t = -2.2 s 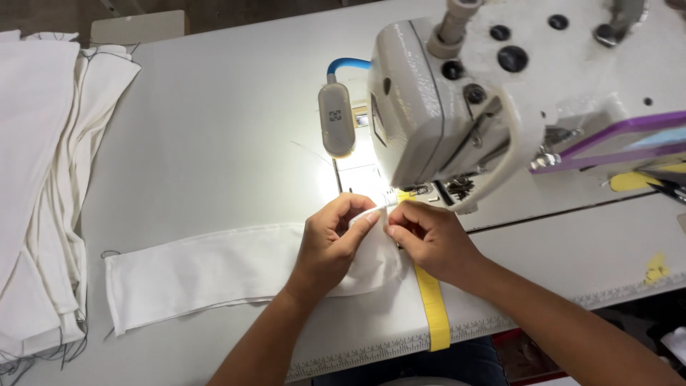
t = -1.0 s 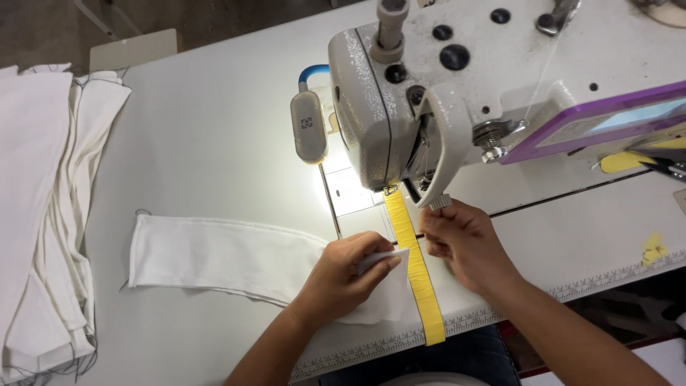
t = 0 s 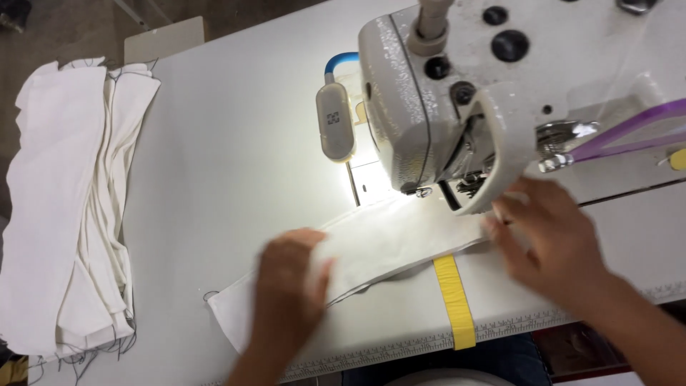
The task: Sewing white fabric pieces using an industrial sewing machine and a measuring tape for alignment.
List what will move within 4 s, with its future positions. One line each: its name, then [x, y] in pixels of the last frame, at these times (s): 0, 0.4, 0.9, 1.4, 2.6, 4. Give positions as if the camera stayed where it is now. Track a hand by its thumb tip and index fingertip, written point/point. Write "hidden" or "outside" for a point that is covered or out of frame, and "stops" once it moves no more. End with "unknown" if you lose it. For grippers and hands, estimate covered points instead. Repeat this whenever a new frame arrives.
white fabric strip with stitched edges: [359, 252] [351, 266] [356, 251] [363, 253] [61, 270] outside
left hand: [329, 260]/[322, 236] [395, 292]/[366, 232] [207, 328]/[194, 310] [264, 326]/[234, 288] outside/[130, 385] outside
right hand: [490, 221]/[494, 212] [445, 247]/[444, 202] [463, 215]/[452, 184] [293, 331]/[264, 274] outside [409, 266]/[388, 253]

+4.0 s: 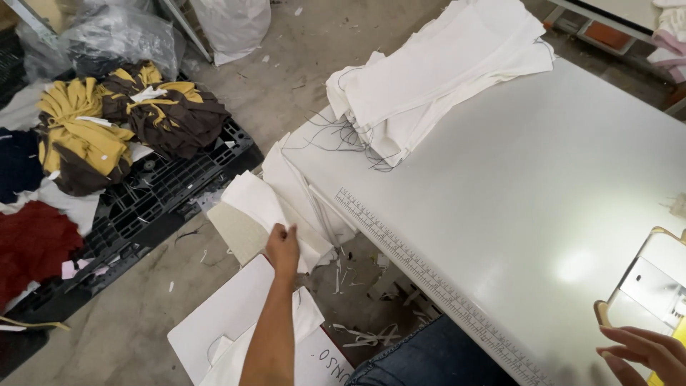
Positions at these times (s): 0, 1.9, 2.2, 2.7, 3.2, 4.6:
white fabric strip: [273, 218] hidden hidden hidden outside [638, 321]
left hand: [293, 225]/[286, 238] [334, 238]/[302, 221] [310, 228]/[290, 213] [310, 238]/[290, 218] [559, 379]/[561, 373] [492, 203]/[524, 211]

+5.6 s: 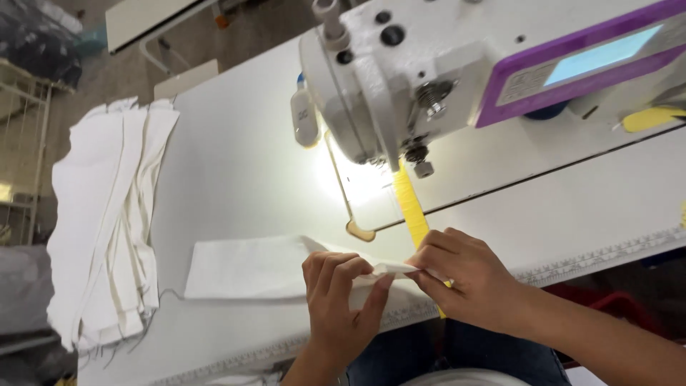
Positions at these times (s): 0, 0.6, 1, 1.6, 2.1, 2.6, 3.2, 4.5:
white fabric strip: [295, 268] [308, 275] [306, 274] [310, 277] [285, 255] [282, 231] [275, 207] [284, 215]
left hand: [387, 276]/[370, 276] [397, 292]/[389, 304] [384, 284]/[383, 286] [384, 284]/[381, 284] [381, 193]/[364, 204] [389, 199]/[385, 197] [364, 188]/[357, 200] [374, 202]/[369, 206]
right hand: [413, 269]/[407, 275] [415, 294]/[420, 296] [410, 292]/[414, 292] [433, 279]/[421, 282] [426, 248]/[408, 225] [415, 231]/[431, 249] [408, 228]/[411, 229] [381, 212]/[401, 228]

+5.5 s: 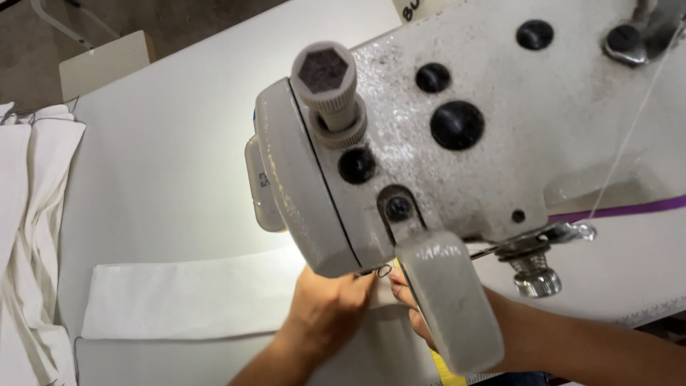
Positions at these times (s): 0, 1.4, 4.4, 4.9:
white fabric strip: [236, 298] [231, 251] [181, 270] [258, 321]
left hand: [362, 263]/[376, 273] [349, 250]/[356, 251] unknown
right hand: [409, 297]/[408, 292] [426, 290]/[425, 281] [433, 255]/[421, 263] [436, 226]/[455, 241]

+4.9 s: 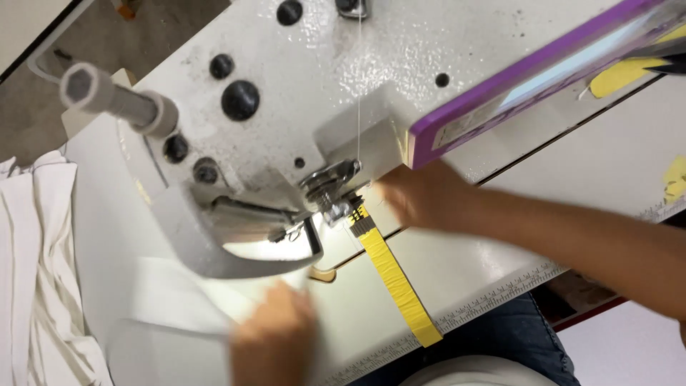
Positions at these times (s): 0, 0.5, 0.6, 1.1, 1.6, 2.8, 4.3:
white fabric strip: [230, 292] [367, 326] [368, 330] [349, 312] [367, 329] [359, 341] [330, 322]
left hand: [302, 291]/[297, 294] [359, 276]/[348, 247] [360, 279]/[349, 251] outside [353, 385]/outside [314, 326]/[339, 299] [342, 322]/[332, 324]
right hand: [390, 185]/[407, 195] [358, 117]/[362, 124] [357, 115]/[363, 122] [447, 385]/[428, 374] [395, 371]/[374, 376] [398, 345]/[372, 324] [370, 295]/[355, 296]

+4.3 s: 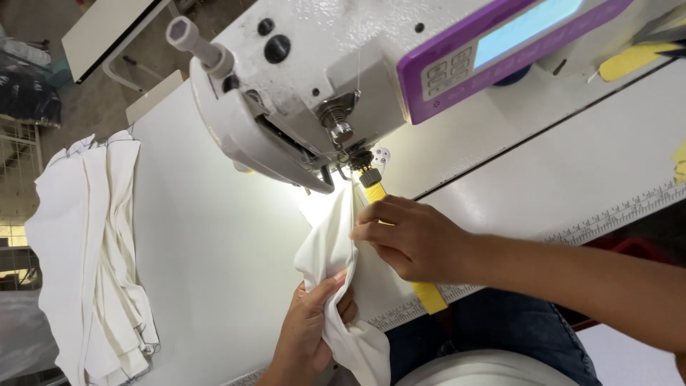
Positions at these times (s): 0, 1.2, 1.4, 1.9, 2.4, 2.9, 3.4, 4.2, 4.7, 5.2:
white fabric strip: [334, 268] [284, 271] [311, 257] [318, 247] [320, 247] [313, 252] [310, 251] [297, 294] stops
left hand: [346, 273]/[338, 276] [341, 262]/[340, 256] [336, 257]/[342, 255] [352, 245]/[342, 265] [355, 251]/[343, 267] [353, 256]/[345, 266] [358, 255]/[346, 268] [352, 275]/[354, 282] [354, 278]/[354, 281] [355, 281]/[357, 275]
right hand: [370, 244]/[356, 241] [370, 238]/[370, 237] [370, 239]/[368, 238] [366, 238]/[366, 241] [364, 241]/[363, 243] [358, 250]/[358, 249] [359, 244]/[365, 245] [365, 249]/[360, 248] [362, 264]/[360, 269] [358, 263]/[356, 267]

